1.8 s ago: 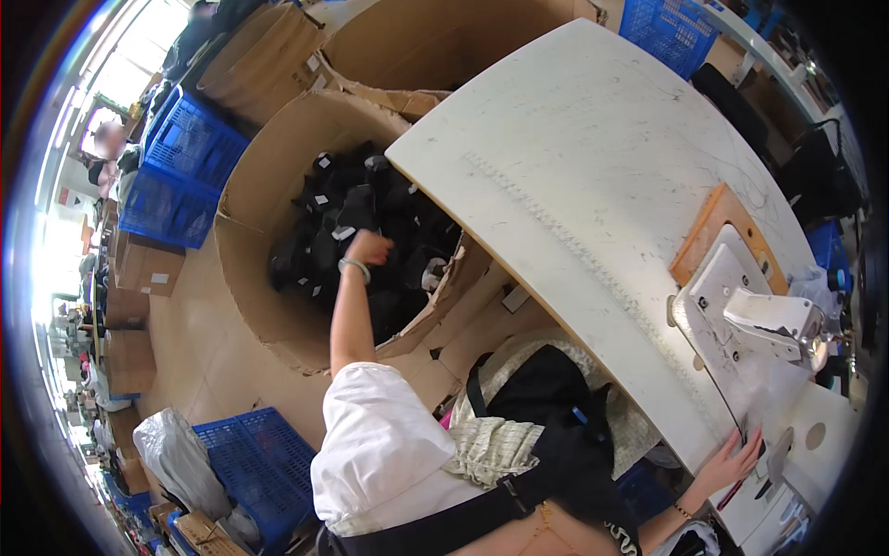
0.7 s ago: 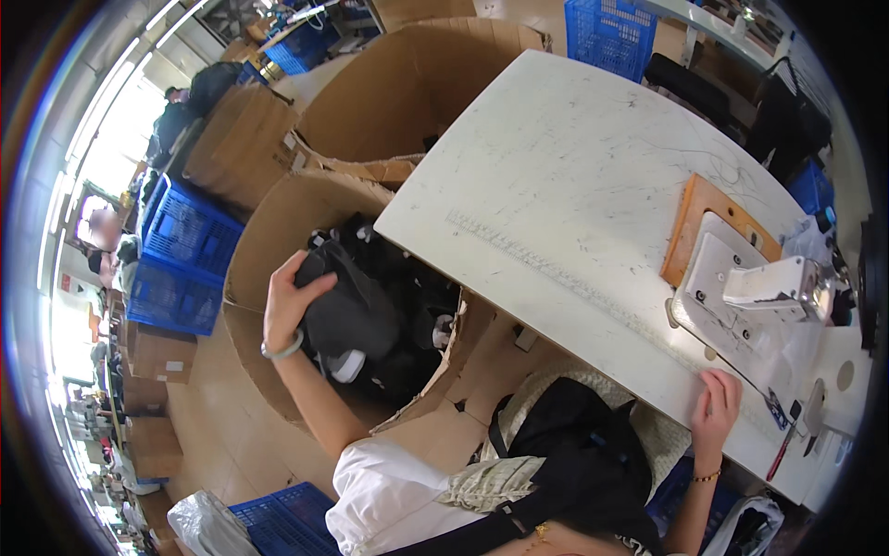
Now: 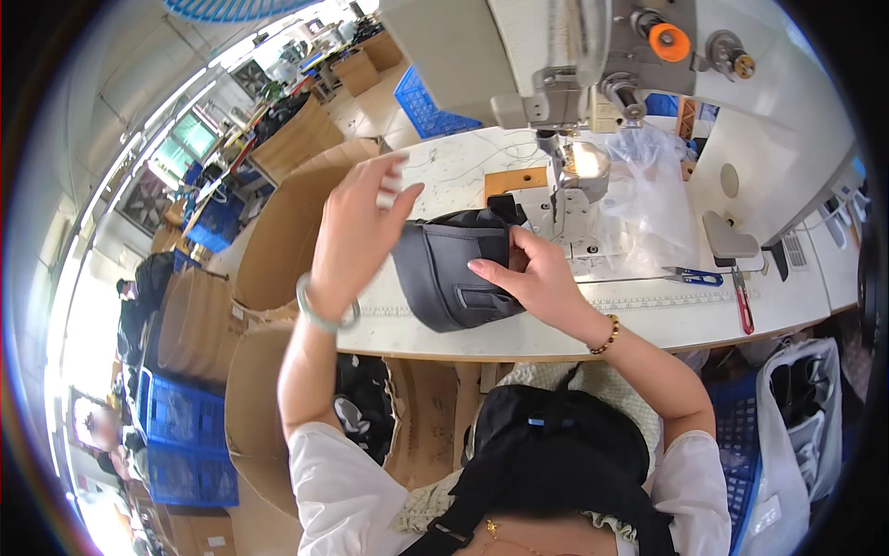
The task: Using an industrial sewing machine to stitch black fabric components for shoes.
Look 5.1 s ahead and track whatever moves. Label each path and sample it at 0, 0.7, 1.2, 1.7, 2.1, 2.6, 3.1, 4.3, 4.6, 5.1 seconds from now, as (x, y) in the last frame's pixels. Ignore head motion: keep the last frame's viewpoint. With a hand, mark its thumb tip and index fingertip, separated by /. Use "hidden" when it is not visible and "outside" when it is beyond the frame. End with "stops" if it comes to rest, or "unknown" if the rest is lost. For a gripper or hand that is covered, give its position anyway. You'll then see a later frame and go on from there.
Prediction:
black fabric shoe piece with white label: (458, 270) (462, 228) (467, 191) (469, 251) (465, 259) (470, 275) (437, 183) (535, 176) (539, 179) (545, 178)
left hand: (425, 206)/(411, 163) (440, 218)/(430, 190) (429, 175)/(425, 143) (430, 214)/(436, 174) (449, 216)/(444, 193) (454, 232)/(447, 216) (402, 155)/(398, 151) (519, 163)/(514, 167) (514, 177)/(526, 161) (522, 170)/(526, 164)
right hand: (471, 275)/(503, 270) (480, 212)/(482, 192) (562, 229)/(560, 198) (477, 203)/(491, 177) (484, 210)/(500, 207) (473, 218)/(481, 203) (568, 213)/(578, 226) (606, 165)/(599, 149) (614, 168)/(595, 152) (611, 176)/(586, 156)

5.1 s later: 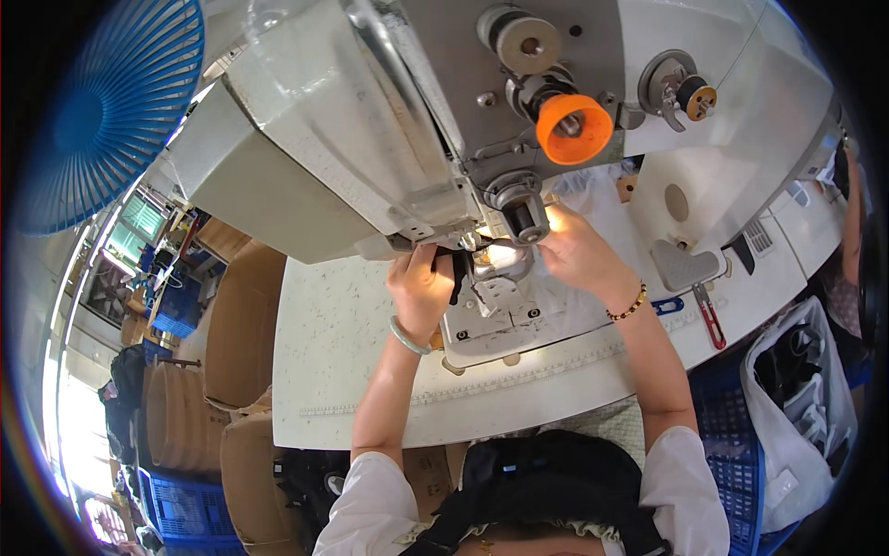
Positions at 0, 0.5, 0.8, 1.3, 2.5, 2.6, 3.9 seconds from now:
black fabric shoe piece with white label: (463, 261) (473, 264) (480, 275) (487, 280) (491, 290) (491, 289) (470, 285)
left hand: (438, 254)/(440, 247) (439, 281)/(451, 255) (444, 288)/(457, 263) (443, 285)/(463, 268) (457, 291)/(466, 281) (458, 291)/(466, 281) (446, 275)/(453, 269)
right hand: (536, 241)/(502, 231) (546, 248)/(502, 248) (549, 260)/(507, 260) (551, 272)/(511, 270) (555, 275)/(517, 275) (556, 276)/(517, 276) (545, 252)/(512, 249)

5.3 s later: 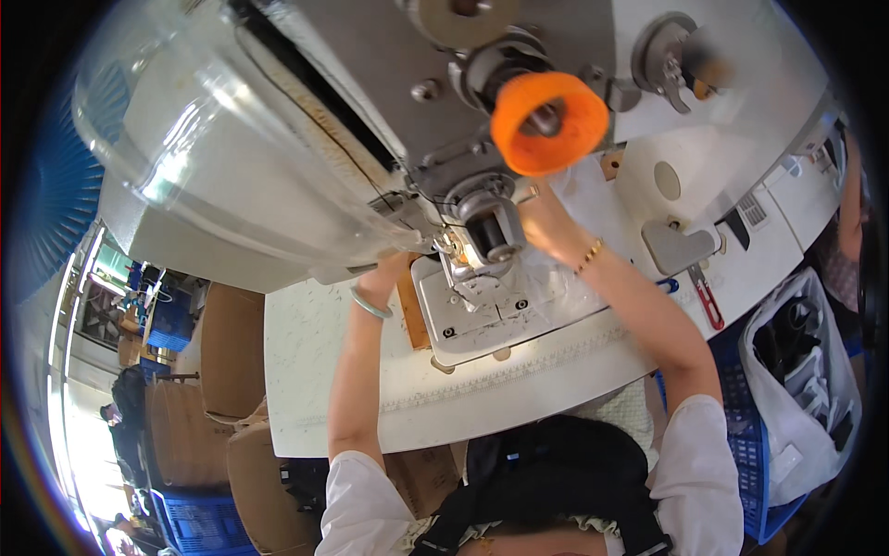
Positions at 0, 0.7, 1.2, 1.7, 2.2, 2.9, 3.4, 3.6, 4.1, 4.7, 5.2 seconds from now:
black fabric shoe piece with white label: hidden (410, 259) (450, 269) (464, 284) (466, 291) (464, 291) (464, 290) (465, 282) (466, 287) (459, 281) (447, 264)
left hand: (415, 237)/(417, 217) (389, 244)/(389, 229) (414, 275)/(429, 254) (419, 286)/(437, 270) (422, 292)/(436, 276) (423, 292)/(436, 278) (424, 289)/(432, 277) (425, 286)/(433, 272) (436, 286)/(439, 278) (436, 281)/(439, 270) (422, 286)/(446, 268)
right hand: (489, 194)/(483, 173) (493, 210)/(472, 200) (515, 235)/(491, 225) (521, 259)/(506, 244) (522, 266)/(507, 248) (523, 255)/(503, 242) (526, 250)/(501, 239) (523, 252)/(499, 241) (504, 281)/(504, 260) (497, 283)/(500, 269) (507, 282)/(503, 270)

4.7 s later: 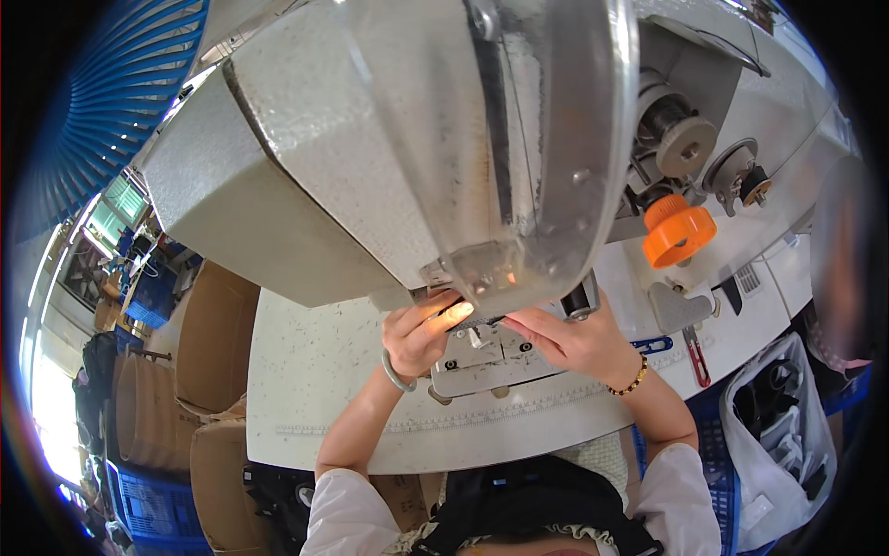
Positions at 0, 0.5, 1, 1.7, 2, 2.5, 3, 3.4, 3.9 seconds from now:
black fabric shoe piece with white label: (479, 318) (470, 300) (473, 310) (458, 297) (457, 294) (461, 294) (415, 287) (387, 429) (464, 450)
blue thread snips: (650, 345) (650, 345) (650, 345) (650, 345) (650, 345) (650, 345) (650, 345) (638, 357) (553, 387)
left hand: (452, 314)/(460, 304) (437, 316)/(469, 304) (444, 305)/(455, 299) (438, 297)/(445, 292) (443, 294)/(447, 295) (443, 295)/(446, 292) (373, 265)/(369, 257) (344, 362)/(309, 374) (445, 373)/(453, 369)
right hand: (517, 325)/(524, 312) (526, 325)/(527, 314) (522, 311)/(526, 299) (524, 298)/(531, 292) (526, 302)/(530, 295) (523, 303)/(520, 289) (542, 315)/(547, 294) (645, 368)/(641, 348) (577, 377)/(563, 345)

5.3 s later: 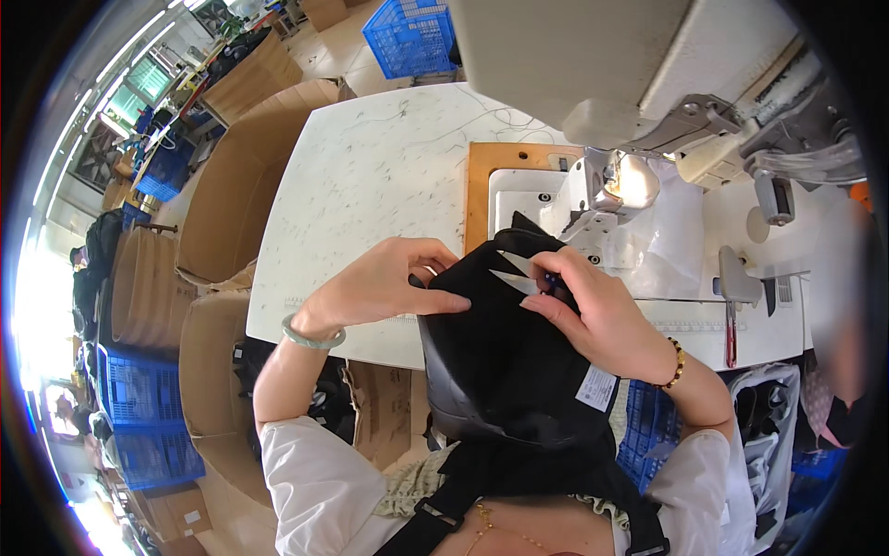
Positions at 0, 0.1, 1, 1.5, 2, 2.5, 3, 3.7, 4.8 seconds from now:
black fabric shoe piece with white label: (511, 350) (510, 348) (509, 343) (434, 311) (245, 236) (245, 236) (245, 236) (245, 236) hidden
blue thread snips: (533, 278) (525, 276) (495, 266) (670, 307) (701, 307) (708, 315) stops
left hand: (462, 297)/(461, 283) (462, 293)/(460, 280) (452, 294)/(463, 284) (346, 247)/(360, 248) (244, 316)/(248, 320) (369, 371)/(344, 376) (332, 389)/(331, 392) (258, 434)/(268, 439) (284, 415)/(275, 385)
right hand: (527, 306)/(536, 264) (522, 306)/(534, 264) (503, 291)/(518, 264) (672, 306)/(686, 276) (696, 306)/(707, 286) (563, 322)/(553, 307) (556, 321)/(547, 310) (468, 359)/(449, 344) (392, 415)/(332, 396)

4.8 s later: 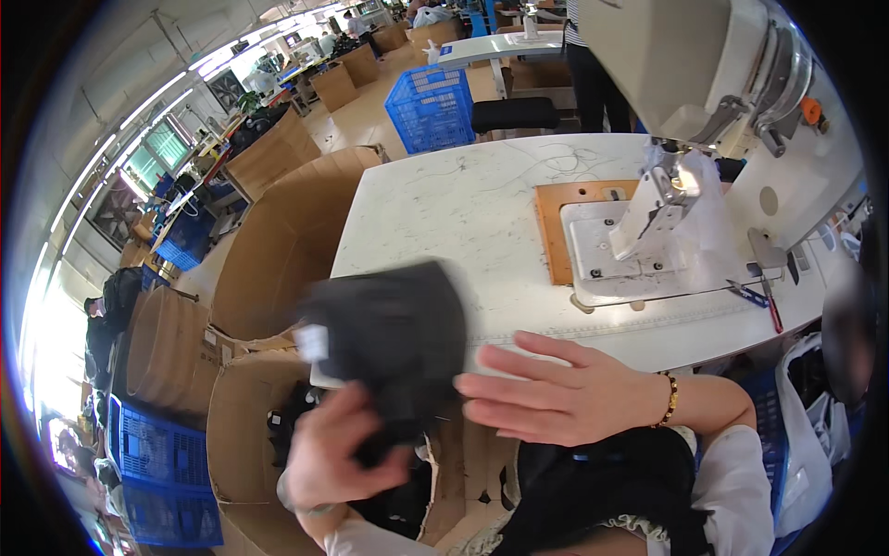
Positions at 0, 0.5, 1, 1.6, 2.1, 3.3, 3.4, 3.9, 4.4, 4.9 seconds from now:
black fabric shoe piece with white label: (389, 345) (633, 294) (657, 317) (627, 368) (556, 292) (602, 189) (594, 193) (621, 200) (634, 202) (635, 203)
left hand: (383, 455)/(376, 417) (605, 324)/(612, 280) (636, 294)/(629, 258) (611, 319)/(601, 282) (562, 237)/(534, 216) (594, 147)/(592, 147) (571, 168)/(575, 161) (606, 180)/(605, 174) (612, 184)/(621, 173) (608, 190)/(620, 174)
right hand: (530, 421)/(486, 395) (665, 331)/(668, 289) (691, 323)/(676, 283) (658, 334)/(664, 324) (598, 244)/(612, 262) (642, 166)/(644, 156) (646, 169)/(648, 159) (681, 186)/(681, 173) (691, 184)/(684, 169) (687, 199)/(682, 184)

